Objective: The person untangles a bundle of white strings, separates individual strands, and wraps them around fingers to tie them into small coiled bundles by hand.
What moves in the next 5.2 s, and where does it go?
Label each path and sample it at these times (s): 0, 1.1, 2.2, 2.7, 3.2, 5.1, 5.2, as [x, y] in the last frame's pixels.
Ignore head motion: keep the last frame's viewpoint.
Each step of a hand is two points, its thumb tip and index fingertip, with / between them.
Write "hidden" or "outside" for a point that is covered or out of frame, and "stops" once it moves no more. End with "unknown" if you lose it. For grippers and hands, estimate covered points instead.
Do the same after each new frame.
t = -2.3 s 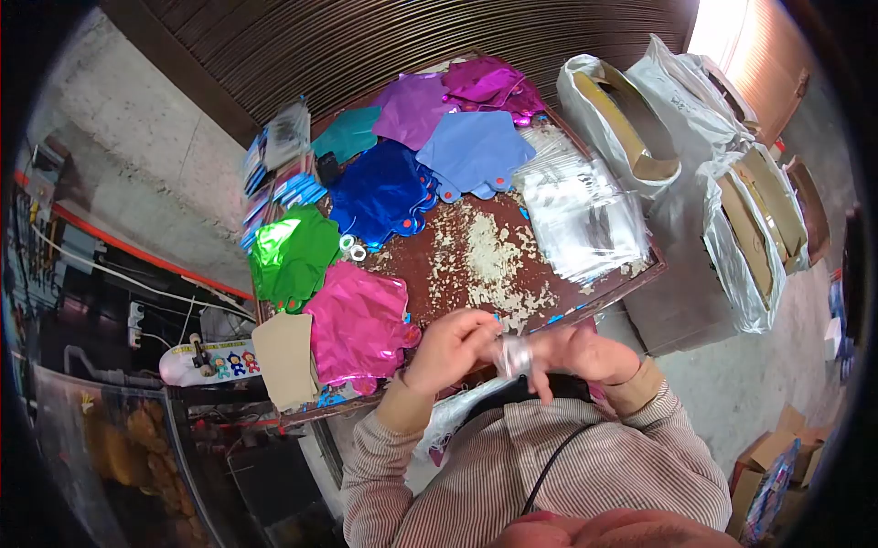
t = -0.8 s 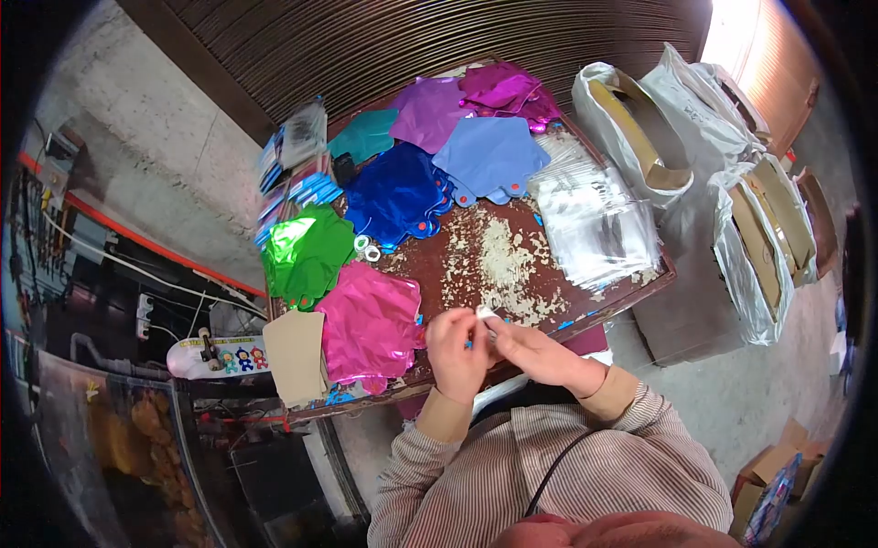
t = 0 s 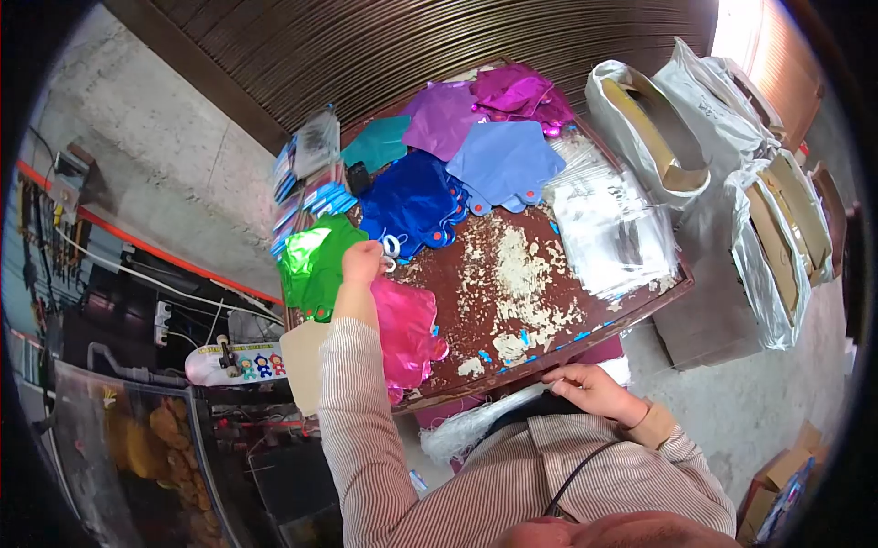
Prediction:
long bundle of white strings: [487, 415] [557, 409] hidden hidden [383, 272] hidden [550, 475]
white string strand wound into a coil: hidden hidden hidden hidden [719, 404] hidden [704, 477]
left hand: [374, 246]/[374, 244] [507, 440]/[499, 424] unknown
right hand: [559, 388]/[549, 381] [603, 410]/[594, 398] unknown

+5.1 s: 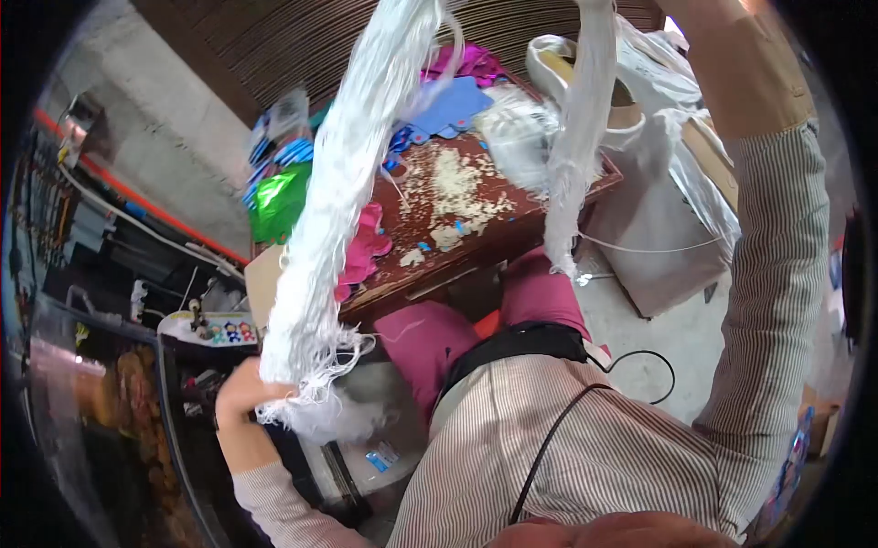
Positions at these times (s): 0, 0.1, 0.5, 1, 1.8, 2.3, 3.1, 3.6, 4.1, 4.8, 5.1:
long bundle of white strings: hidden [399, 105] [455, 311] [453, 314] [482, 297] [461, 267] stops
white string strand wound into a coil: hidden [656, 259] [625, 278] [622, 254] [586, 238] [556, 225] [398, 122] [336, 42] [342, 64] [398, 87] [438, 106]

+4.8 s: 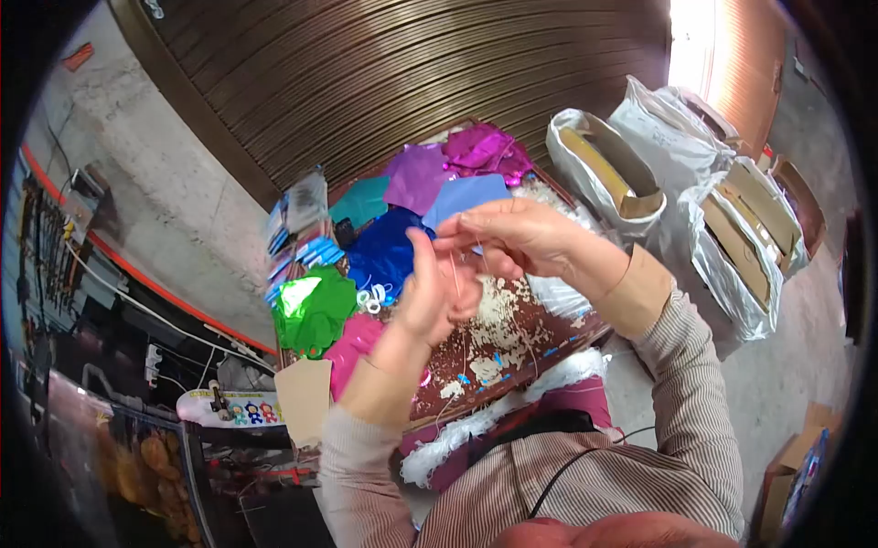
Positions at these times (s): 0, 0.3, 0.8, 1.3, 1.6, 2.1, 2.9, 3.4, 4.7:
white string strand wound into a coil: [456, 267] [492, 273] [495, 320] [506, 366] [517, 371] [514, 386] [526, 376] [544, 386] [498, 406]
left hand: [429, 225]/[492, 250] [479, 296]/[495, 303] [477, 339]/[481, 330] [498, 360]/[501, 355] [500, 379]/[503, 374] [514, 410]/[517, 406] [496, 431]/[503, 430] [447, 396]/[450, 391] [481, 402]/[486, 395]
right hand: [469, 221]/[453, 240] [488, 247]/[477, 248] [508, 335]/[501, 343] [519, 336]/[513, 336] [529, 380]/[527, 387] [515, 382]/[506, 389] [566, 329]/[566, 338] [567, 406]/[547, 414] [511, 398]/[480, 391]

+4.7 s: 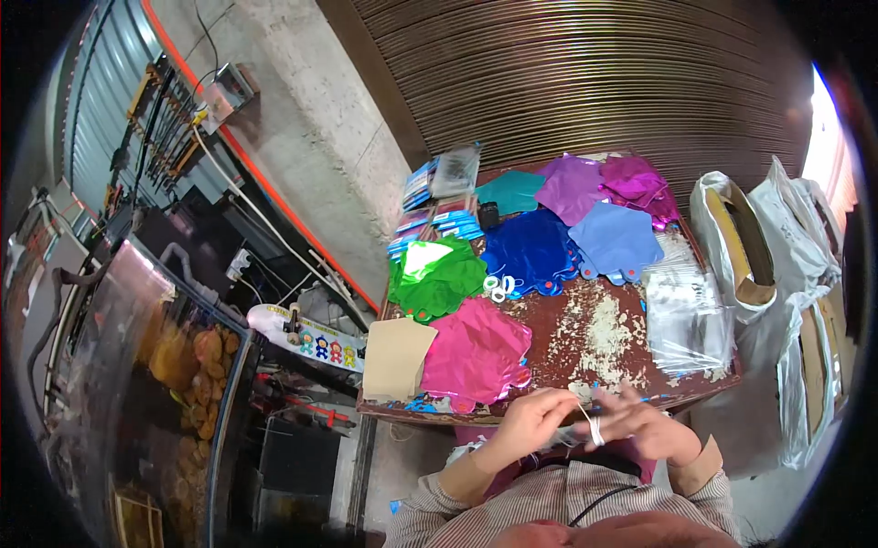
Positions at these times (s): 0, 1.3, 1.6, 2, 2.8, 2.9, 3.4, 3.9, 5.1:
white string strand wound into a coil: [595, 432] [574, 371] [552, 332] [548, 350] [554, 330] [532, 312] [495, 286] stops
left hand: [579, 423]/[586, 417] [557, 364]/[564, 363] [537, 351]/[546, 351] [526, 338]/[535, 337] [543, 339]/[542, 335] [526, 316]/[526, 315] [542, 371]/[547, 367] [535, 449]/[530, 446] [453, 468]/[451, 454]
right hand: [623, 426]/[590, 411] [610, 374]/[570, 373] [594, 324]/[545, 341] [588, 326]/[538, 355] [585, 341]/[554, 341] [580, 361]/[559, 350] [590, 448]/[585, 445] [583, 448]/[587, 433] [688, 453]/[687, 446]

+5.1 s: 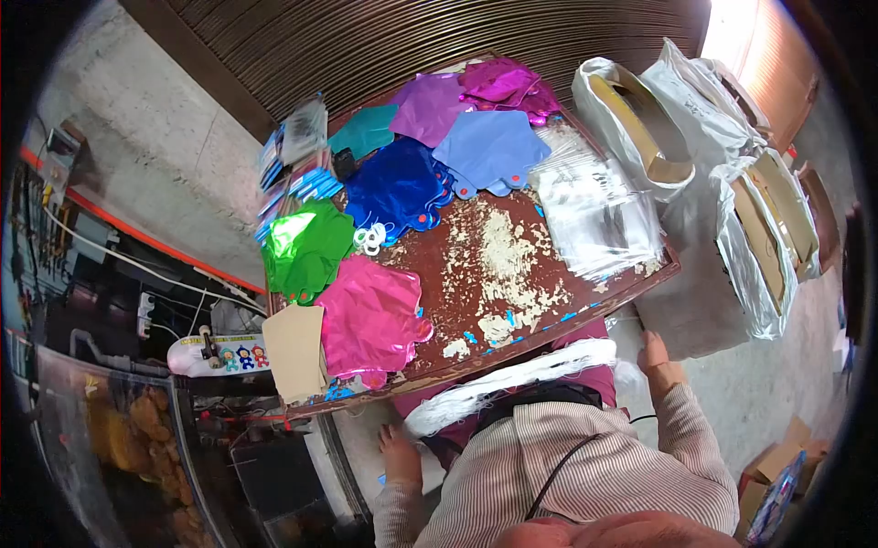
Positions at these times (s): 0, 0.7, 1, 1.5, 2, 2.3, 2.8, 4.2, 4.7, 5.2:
long bundle of white strings: [514, 375] [499, 383] [498, 381] [514, 379] stops
white string strand wound into a coil: hidden hidden hidden [490, 384] [496, 398] [471, 370] [507, 326] [501, 300] [516, 297] [536, 291]
left hand: [405, 437]/[396, 424] [488, 395]/[488, 395] [488, 393]/[487, 392] [487, 389]/[487, 383] [488, 396]/[492, 385] [455, 351]/[504, 331] [477, 362]/[508, 355] [480, 325]/[485, 315] [482, 340]/[487, 331] [506, 363]/[512, 355]
right hand: [644, 346]/[641, 339] [513, 387]/[513, 378] [508, 384]/[509, 376] [500, 385]/[499, 380] [516, 417]/[505, 422] [498, 376]/[477, 372] [525, 295]/[515, 303] [529, 283]/[514, 288] [516, 344]/[509, 349] [528, 293]/[513, 293]

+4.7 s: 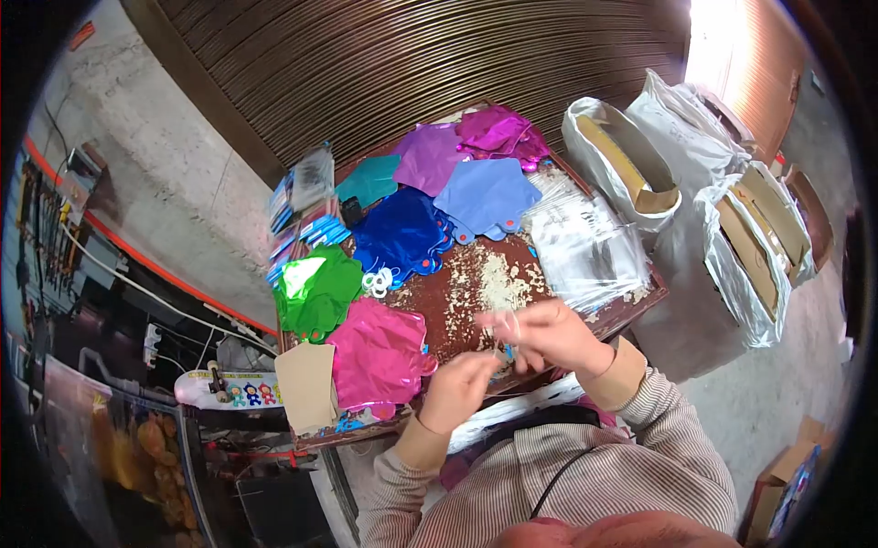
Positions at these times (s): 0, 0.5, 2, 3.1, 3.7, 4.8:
white string strand wound into a coil: [510, 327] [528, 322] [532, 316] [585, 264] [633, 191] [530, 381]
left hand: [482, 368]/[486, 359] [505, 388]/[510, 381] [487, 359]/[494, 359] [360, 434]/[367, 434] [291, 458]/[286, 436] [487, 351]/[488, 344]
right hand: [511, 367]/[506, 372] [520, 323]/[507, 324] [524, 367]/[510, 372] [704, 143]/[700, 128] [649, 177]/[635, 174] [530, 388]/[522, 391]

